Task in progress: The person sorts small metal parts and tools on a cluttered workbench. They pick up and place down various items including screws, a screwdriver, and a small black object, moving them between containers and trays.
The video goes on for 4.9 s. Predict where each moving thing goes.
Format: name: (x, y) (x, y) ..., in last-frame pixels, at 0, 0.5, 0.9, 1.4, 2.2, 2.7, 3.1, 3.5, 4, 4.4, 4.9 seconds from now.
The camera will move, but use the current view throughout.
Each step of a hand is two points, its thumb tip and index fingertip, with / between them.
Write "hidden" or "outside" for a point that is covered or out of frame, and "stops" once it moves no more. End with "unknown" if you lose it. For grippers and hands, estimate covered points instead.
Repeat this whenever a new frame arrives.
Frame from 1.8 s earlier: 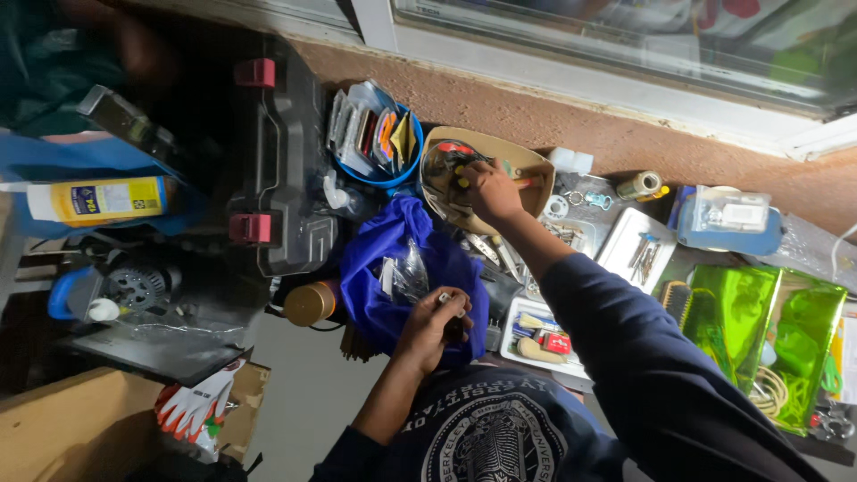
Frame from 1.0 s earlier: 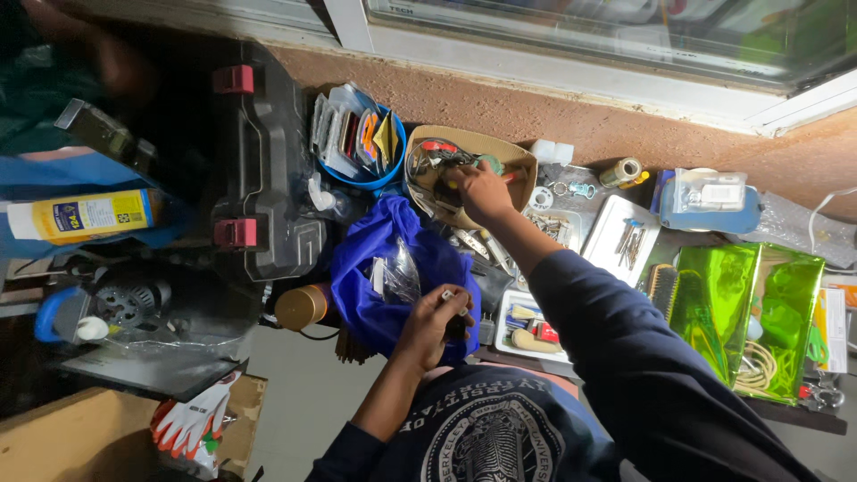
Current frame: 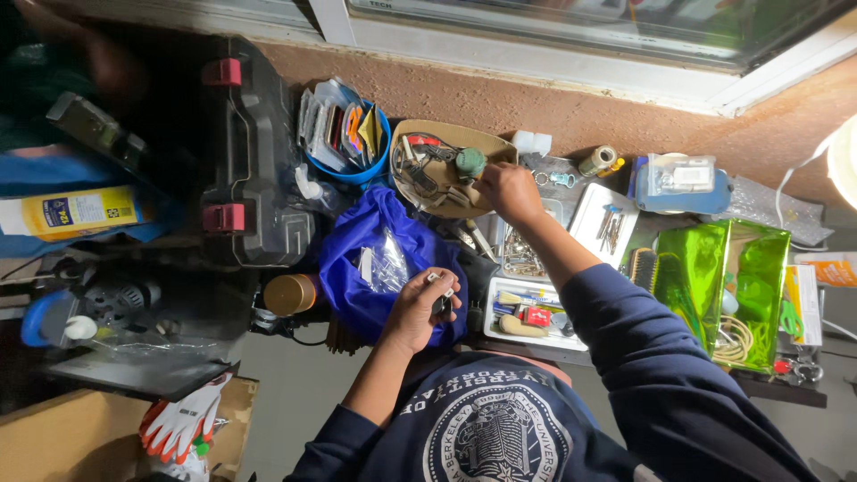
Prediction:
small yellow plastic propeller: (470, 182) (490, 186) (545, 234) (787, 301) hidden hidden hidden hidden hidden hidden hidden
small black mechanical part: (442, 307) (449, 302) (483, 298) (508, 315) (452, 288) (434, 319) (441, 314) (439, 318) (439, 315) (460, 297) (466, 233)
small white rectangular latch piece: (431, 277) (441, 273) (481, 269) (514, 285) (440, 262) (418, 295) (429, 287) (428, 289) (424, 291) (452, 270) (453, 248)
white plug adapter: hidden hidden hidden hidden hidden hidden (423, 149) (419, 151) (437, 160) (480, 180) (493, 210)
left hand: (452, 275)/(453, 277) (461, 273)/(463, 275) (501, 272)/(501, 275) (531, 293)/(530, 296) (459, 259)/(459, 259) (436, 289)/(439, 289) (446, 285)/(450, 286) (446, 286)/(450, 288) (445, 284)/(449, 286) (469, 268)/(472, 269) (478, 198)/(481, 195)
right hand: (475, 183)/(487, 182) (502, 175)/(500, 180) (560, 227)/(557, 229) (813, 319)/(809, 314) (475, 211)/(471, 204) (427, 163)/(410, 151) (428, 163)/(420, 153) (423, 166)/(417, 156) (425, 169)/(426, 156) (473, 186)/(474, 173) (490, 212)/(480, 196)

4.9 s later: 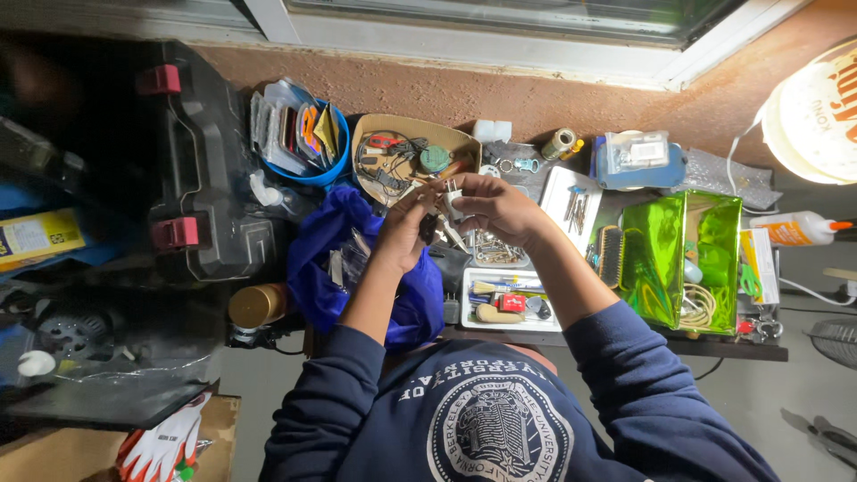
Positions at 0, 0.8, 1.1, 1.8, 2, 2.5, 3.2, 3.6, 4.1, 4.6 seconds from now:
small black mechanical part: (428, 228) (425, 236) (445, 263) (473, 285) (471, 288) (465, 294) (444, 281) (449, 280) (454, 283) (460, 299)
small white rectangular latch piece: (417, 244) (416, 209) (440, 233) (477, 258) (482, 259) (464, 270) (455, 266) (462, 267) (470, 268) (476, 272)
white plug adapter: (453, 202) (495, 204) (574, 223) (662, 270) hidden hidden hidden hidden hidden hidden
left hand: (437, 191)/(441, 188) (434, 205)/(432, 205) (460, 235)/(458, 236) (496, 262)/(494, 259) (503, 263)/(501, 259) (484, 269)/(485, 270) (439, 243)/(466, 253) (447, 247)/(472, 254) (464, 260)/(473, 254) (475, 279)/(483, 269)
right hand: (449, 204)/(437, 189) (488, 216)/(493, 195) (564, 233)/(572, 215) (666, 260)/(665, 251) (539, 267)/(537, 252) (511, 258)/(514, 251) (505, 250)/(505, 243) (480, 264)/(474, 259) (477, 269)/(469, 257) (478, 279)/(476, 259)

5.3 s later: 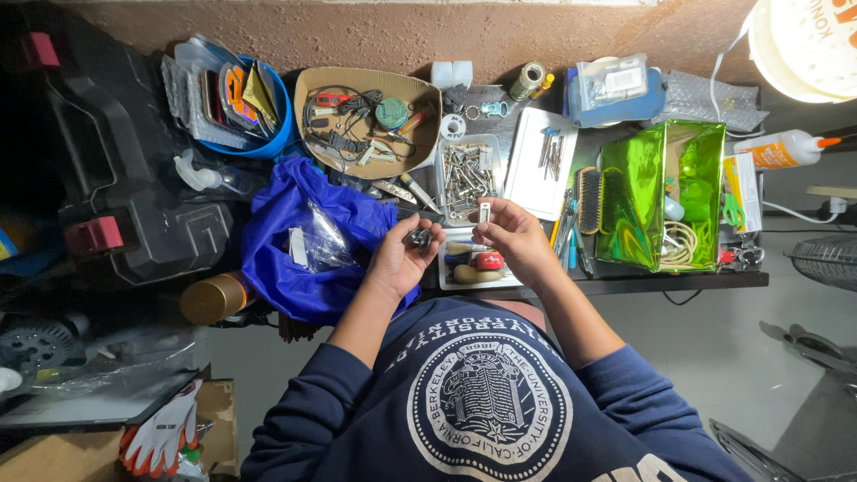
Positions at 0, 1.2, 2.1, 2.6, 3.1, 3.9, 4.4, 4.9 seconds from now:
small black mechanical part: (419, 238) (421, 250) (418, 253) (413, 253) (428, 249) (487, 190) (465, 205) hidden
left hand: (419, 213)/(430, 222) (422, 225)/(434, 232) (419, 227)/(433, 230) (413, 226)/(430, 229) (427, 227)/(435, 222) (409, 201)/(416, 193) (392, 212)/(398, 204) (398, 219)/(405, 213)
right hand: (475, 223)/(477, 200) (485, 208)/(486, 197) (481, 188)/(466, 182) (478, 191)/(453, 175) (443, 237)/(435, 217) (476, 197)/(478, 177) (472, 214)/(468, 207) (432, 197)/(429, 192)

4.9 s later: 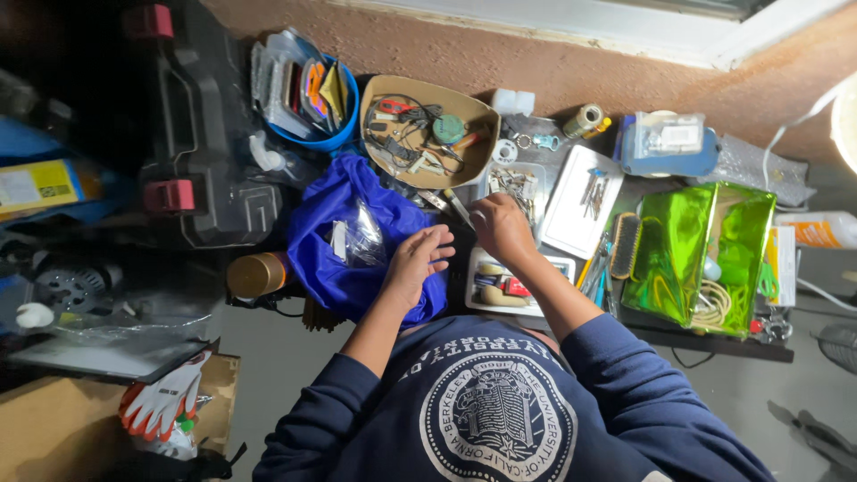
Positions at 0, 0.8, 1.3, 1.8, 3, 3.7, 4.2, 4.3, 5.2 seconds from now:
left hand: (439, 231)/(445, 226) (439, 229)/(446, 224) (450, 233)/(457, 228) (443, 229)/(447, 223) (366, 227)/(370, 215) (365, 266)/(377, 247) (390, 269)/(387, 245) (389, 267)/(385, 240) (410, 264)/(401, 246)
right hand: (473, 216)/(470, 210) (478, 211)/(479, 197) (512, 180)/(520, 176) (454, 178)/(452, 175) (451, 172)/(459, 165) (400, 259)/(403, 234) (405, 239)/(402, 227) (410, 232)/(409, 221) (427, 171)/(424, 166)

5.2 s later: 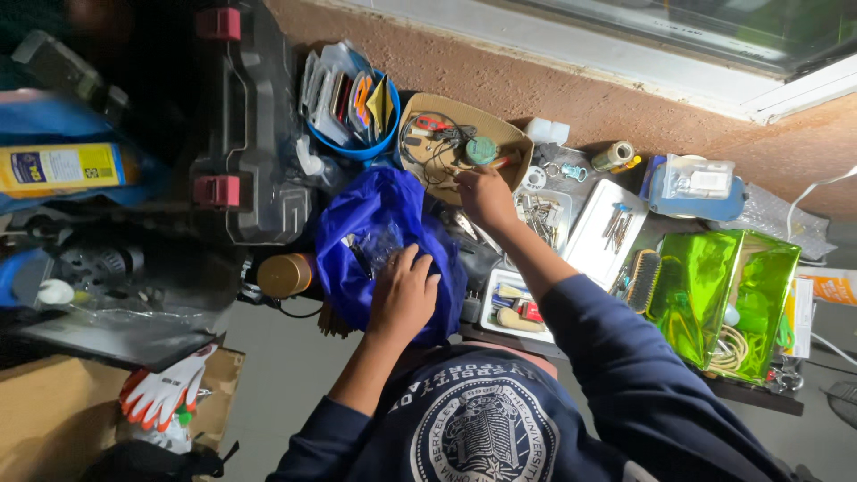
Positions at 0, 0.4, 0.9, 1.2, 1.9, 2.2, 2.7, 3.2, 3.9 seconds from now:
bunch of white wall plugs: (462, 174) hidden hidden hidden hidden (478, 176) (473, 148) (475, 170) (478, 203)
left hand: (436, 276)/(429, 257) (431, 279)/(425, 261) (434, 285)/(429, 265) (431, 287)/(426, 268) (440, 284)/(437, 265) (435, 282)/(431, 264) (436, 280)/(434, 263) (427, 286)/(423, 270) (457, 275)/(455, 260)
right hand: (458, 187)/(456, 182) (440, 188)/(450, 178) (463, 174)/(460, 180) (469, 171)/(465, 176) (471, 182)/(476, 177) (474, 173)/(474, 170) (455, 129)/(456, 133) (419, 130)/(427, 139) (476, 197)/(470, 192)

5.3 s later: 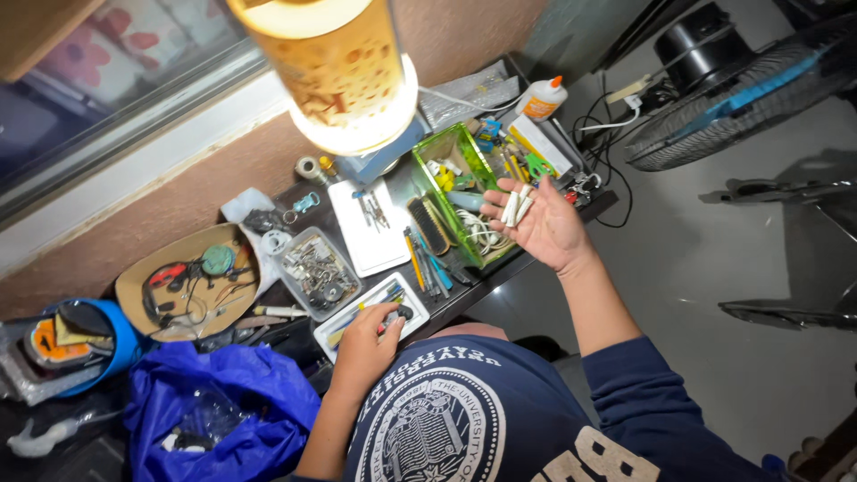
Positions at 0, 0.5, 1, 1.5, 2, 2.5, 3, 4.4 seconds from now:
bunch of white wall plugs: (517, 206) (559, 168) (545, 170) (550, 205) (586, 200) (550, 194) (550, 197) hidden
left hand: (401, 321)/(399, 306) (421, 315)/(418, 302) (426, 319)/(422, 306) (437, 318)/(433, 303) (445, 324)/(440, 309) (449, 324)/(444, 309) (448, 322)/(442, 306) (276, 389)/(262, 372)
right hand: (546, 172)/(500, 183) (548, 176)/(542, 163) (538, 176)/(532, 168) (539, 201)/(537, 190) (579, 203)/(577, 194) (548, 203)/(552, 186) (551, 215)/(557, 205) (196, 332)/(197, 297)

